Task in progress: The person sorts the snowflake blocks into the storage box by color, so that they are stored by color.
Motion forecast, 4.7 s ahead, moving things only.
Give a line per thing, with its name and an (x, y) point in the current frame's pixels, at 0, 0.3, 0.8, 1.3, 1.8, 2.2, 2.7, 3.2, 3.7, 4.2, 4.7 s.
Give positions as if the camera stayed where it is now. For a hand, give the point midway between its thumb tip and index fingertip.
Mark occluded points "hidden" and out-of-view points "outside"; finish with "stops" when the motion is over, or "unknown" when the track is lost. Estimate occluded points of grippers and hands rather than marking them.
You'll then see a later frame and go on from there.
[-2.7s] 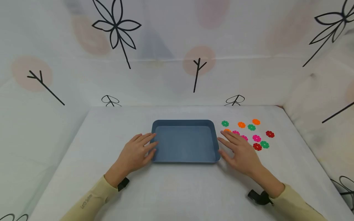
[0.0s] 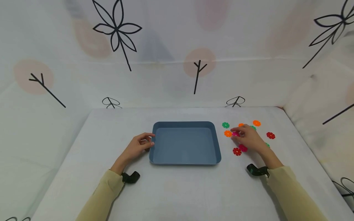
orange snowflake block: (228, 133) (228, 133) (227, 133) (229, 133) (228, 134) (228, 130) (217, 124) (195, 127) (179, 130) (169, 132) (169, 134)
right hand: (238, 135) (236, 135) (233, 134) (236, 133) (236, 133) (236, 129) (225, 122) (202, 126) (185, 128) (176, 131) (175, 132)

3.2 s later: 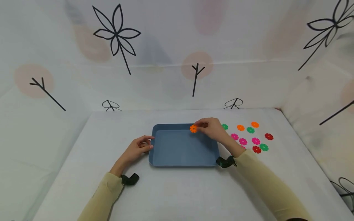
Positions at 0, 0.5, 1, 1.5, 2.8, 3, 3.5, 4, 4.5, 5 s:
orange snowflake block: (194, 128) (178, 132) (168, 134) (168, 136) stops
right hand: (201, 127) (184, 130) (175, 133) (174, 134) (173, 133) (175, 132) (199, 119) (246, 121) (247, 128) (247, 128)

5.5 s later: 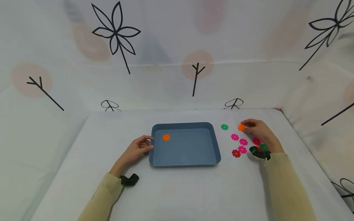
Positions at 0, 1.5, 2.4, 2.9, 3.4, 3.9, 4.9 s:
orange snowflake block: (242, 128) (244, 129) (248, 125) (240, 123) (213, 124) (192, 129) (172, 145)
right hand: (248, 127) (248, 128) (255, 121) (247, 119) (220, 124) (198, 129) (178, 143)

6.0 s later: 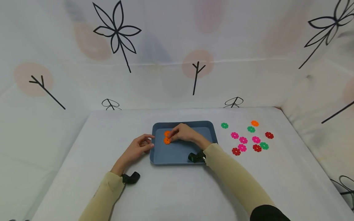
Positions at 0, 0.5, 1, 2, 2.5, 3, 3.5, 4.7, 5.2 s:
right hand: (174, 140) (174, 141) (175, 141) (200, 125) (244, 118) (262, 123) stops

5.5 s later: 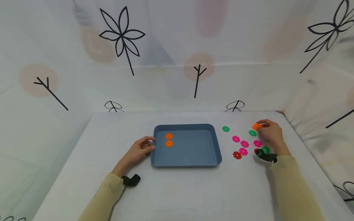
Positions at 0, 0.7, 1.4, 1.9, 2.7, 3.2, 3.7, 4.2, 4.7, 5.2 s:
orange snowflake block: (257, 126) (251, 119) (219, 125) (199, 134) (183, 148) (175, 150) (171, 152) (169, 153) stops
right hand: (265, 126) (260, 117) (227, 123) (205, 133) (188, 145) (180, 148) (176, 151) (174, 151) (176, 147) (203, 131)

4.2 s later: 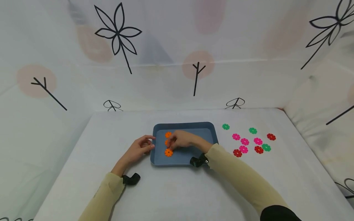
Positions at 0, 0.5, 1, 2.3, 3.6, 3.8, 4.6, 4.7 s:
right hand: (174, 150) (176, 146) (202, 129) (233, 126) (234, 126) (235, 125) (231, 120) (230, 119)

